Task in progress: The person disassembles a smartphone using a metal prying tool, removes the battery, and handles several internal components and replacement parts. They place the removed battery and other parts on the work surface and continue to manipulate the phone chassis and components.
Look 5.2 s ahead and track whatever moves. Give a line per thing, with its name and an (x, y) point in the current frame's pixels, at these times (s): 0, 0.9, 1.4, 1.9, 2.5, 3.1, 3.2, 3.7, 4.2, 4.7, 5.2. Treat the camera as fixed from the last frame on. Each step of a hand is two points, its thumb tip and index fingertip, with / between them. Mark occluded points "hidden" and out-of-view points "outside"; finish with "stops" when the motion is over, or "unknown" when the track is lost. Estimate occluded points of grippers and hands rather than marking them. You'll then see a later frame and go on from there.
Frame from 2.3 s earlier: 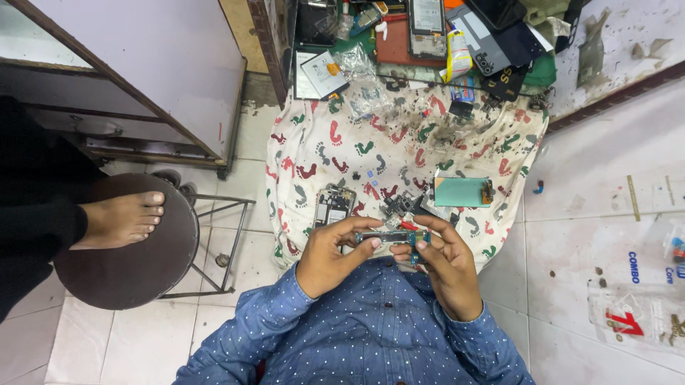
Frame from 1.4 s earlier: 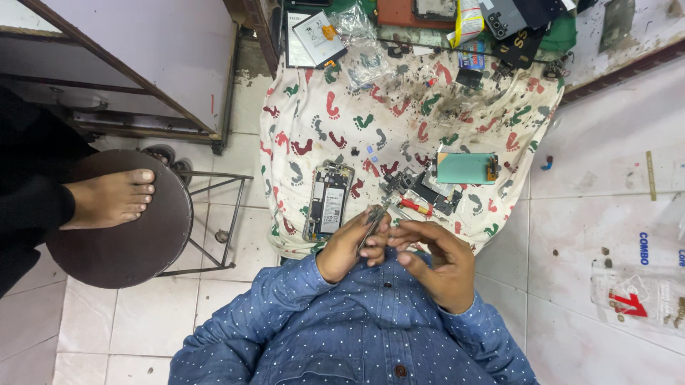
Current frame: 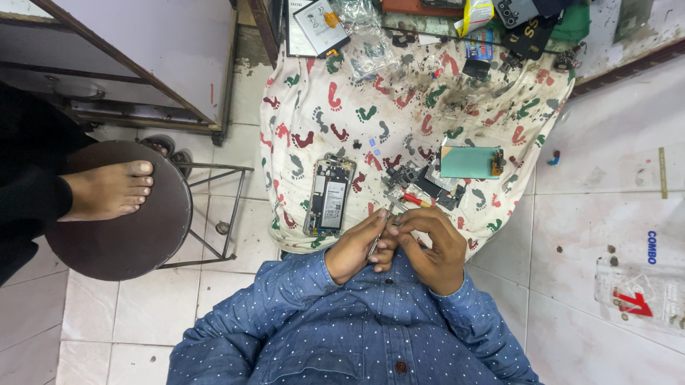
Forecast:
blue circuit board: (380, 232) (394, 203) (397, 204) (388, 217) (383, 219) (382, 213) (384, 217) (391, 218) outside outside hidden
left hand: (380, 214)/(390, 231) (372, 218)/(387, 202) (371, 225)/(383, 208) (365, 227)/(378, 214) (358, 219)/(370, 212) (367, 227)/(374, 204) (368, 230)/(375, 198) (361, 221)/(369, 204) (8, 193)/outside outside (145, 155)/(117, 140)
right hand: (399, 231)/(406, 225) (414, 213)/(416, 192) (422, 219)/(424, 195) (404, 233)/(404, 221) (407, 238)/(404, 230) (412, 219)/(411, 192) (409, 224)/(411, 197) (420, 224)/(423, 198) (434, 212)/(427, 193) (427, 211)/(418, 195) (424, 211)/(415, 197)

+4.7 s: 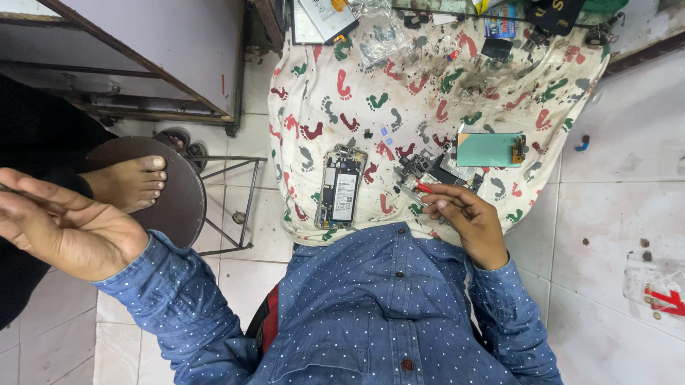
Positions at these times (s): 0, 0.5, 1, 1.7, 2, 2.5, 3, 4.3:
gold-edged phone chassis: (340, 188) (340, 188) (337, 185) (334, 158) (373, 26) outside outside outside
narrow phone battery: (344, 197) (344, 197) (340, 190) (338, 163) (376, 31) outside outside outside
left hand: (12, 206)/outside (150, 152)/(122, 137) (355, 203)/(316, 161) (342, 153)/(335, 143) (323, 154)/(323, 137) (274, 147)/(283, 136) (169, 148)/(181, 128) (210, 145)/(217, 129)
right hand: (441, 203)/(432, 187) (438, 203)/(428, 188) (376, 206)/(372, 185) (359, 188)/(356, 152) (392, 68)/(398, 24) (392, 24)/outside (384, 45)/(398, 5) (385, 9)/outside

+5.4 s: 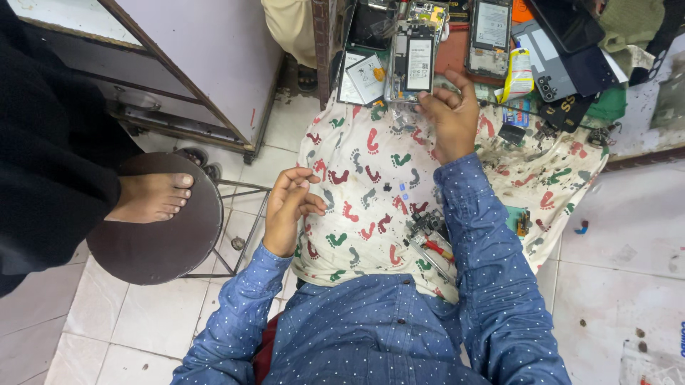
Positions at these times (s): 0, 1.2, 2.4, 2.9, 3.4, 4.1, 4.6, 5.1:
gold-edged phone chassis: (413, 64) (447, 80) (407, 234) (399, 244) (398, 248) (409, 255) (425, 259) (425, 258)
narrow phone battery: (418, 64) (452, 85) (400, 237) (392, 246) (389, 250) (374, 228) (363, 210) (356, 202)
purple phone back cover: hidden (402, 144) (403, 163) stops
left hand: (302, 187)/(309, 173) (402, 159)/(410, 122) (388, 231)/(413, 236) (381, 234)/(404, 246) (384, 239)/(404, 250) (371, 223)/(388, 221) (360, 207)/(370, 205) (367, 219)/(356, 183)
right hand: (425, 98)/(446, 74) (452, 115)/(461, 97) (413, 238)/(443, 198) (398, 243)/(422, 212) (398, 245)/(421, 219) (415, 247)/(427, 231) (430, 250)/(445, 235) (426, 248)/(443, 234)

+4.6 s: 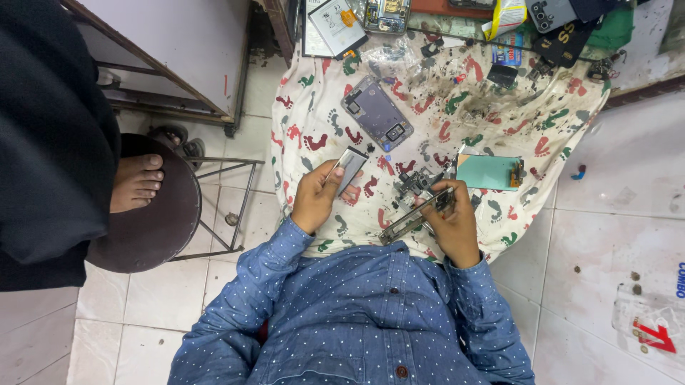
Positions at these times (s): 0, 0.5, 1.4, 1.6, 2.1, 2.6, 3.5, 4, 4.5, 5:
gold-edged phone chassis: (415, 215) (414, 215) (392, 211) (388, 211) (385, 212) stops
narrow phone battery: (345, 171) (334, 165) (337, 168) (337, 170) (325, 178) (312, 172) (136, 89) (182, 99) (126, 52) (52, 39)
left hand: (340, 168)/(352, 164) (348, 182)/(331, 144) (335, 179)/(334, 158) (332, 181)/(332, 167) (325, 161)/(330, 161) (296, 149)/(310, 150) (124, 86)/(105, 68) (164, 80)/(166, 77) (117, 46)/(100, 28) (47, 53)/(22, 35)
right hand: (420, 205)/(435, 188) (415, 204)/(432, 188) (402, 202)/(416, 184) (396, 203)/(409, 186) (393, 205)/(404, 187) stops

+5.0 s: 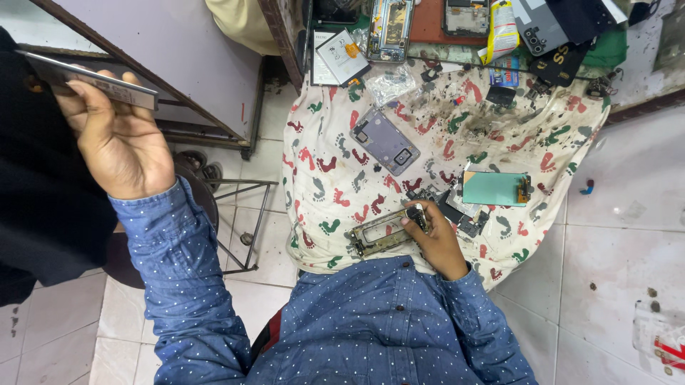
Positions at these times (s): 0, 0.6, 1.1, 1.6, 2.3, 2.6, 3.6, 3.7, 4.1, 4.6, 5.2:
gold-edged phone chassis: (387, 231) (383, 227) (377, 223) (367, 227) stops
black phone frame: (466, 17) (466, 17) (466, 17) (466, 17) outside outside outside outside outside outside (427, 90)
wide white phone battery: hidden hidden hidden hidden hidden outside hidden hidden hidden outside (441, 75)
blue-backed display panel: hidden hidden hidden hidden hidden hidden hidden hidden (456, 5) (439, 17) (439, 17)
left hand: (86, 92)/(66, 78) (46, 111)/(60, 88) (30, 140)/(29, 100) (234, 161)/(242, 135) (289, 174)/(302, 157) (291, 172)/(303, 155) (292, 171)/(303, 157) (292, 170)/(303, 157) (294, 172)/(305, 159) (312, 171)/(324, 157) (406, 108)/(405, 79)
right hand: (403, 222)/(406, 206) (404, 221)/(403, 207) (398, 217)/(398, 196) (421, 121)/(434, 97) (476, 12)/outside (454, 28)/(461, 12) (484, 4)/outside (483, 3)/outside outside (484, 35)/(501, 27) (430, 139)/(440, 134)

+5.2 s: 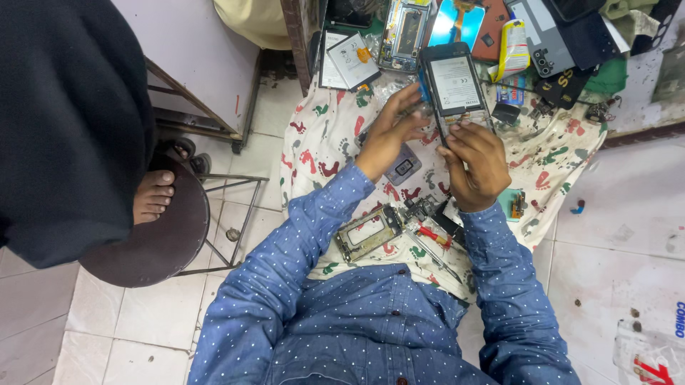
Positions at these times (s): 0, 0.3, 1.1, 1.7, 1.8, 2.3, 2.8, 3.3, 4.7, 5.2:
black phone frame: (457, 94) (453, 99) (450, 97) (450, 97) (450, 97) (449, 97) (461, 87) (459, 89) (470, 43) (468, 51)
wide white phone battery: (455, 83) (451, 91) (448, 89) (450, 89) (450, 89) (449, 89) (459, 83) (457, 81) (367, 141) (399, 201)
left hand: (415, 113)/(415, 85) (426, 72)/(440, 71) (424, 70)/(434, 67) (426, 68)/(431, 47) (426, 67)/(432, 45) (429, 65)/(430, 39) (474, 106)/(437, 62) (464, 115)/(443, 63) (353, 156)/(361, 128) (369, 207)/(383, 188)
right hand: (440, 144)/(450, 140) (433, 151)/(443, 146) (476, 118)/(465, 115) (474, 122)/(466, 115) (475, 122)/(464, 116) (466, 125)/(459, 119) (459, 125)/(456, 117) (454, 131)/(456, 113) (467, 99)/(475, 87) (417, 194)/(417, 174)

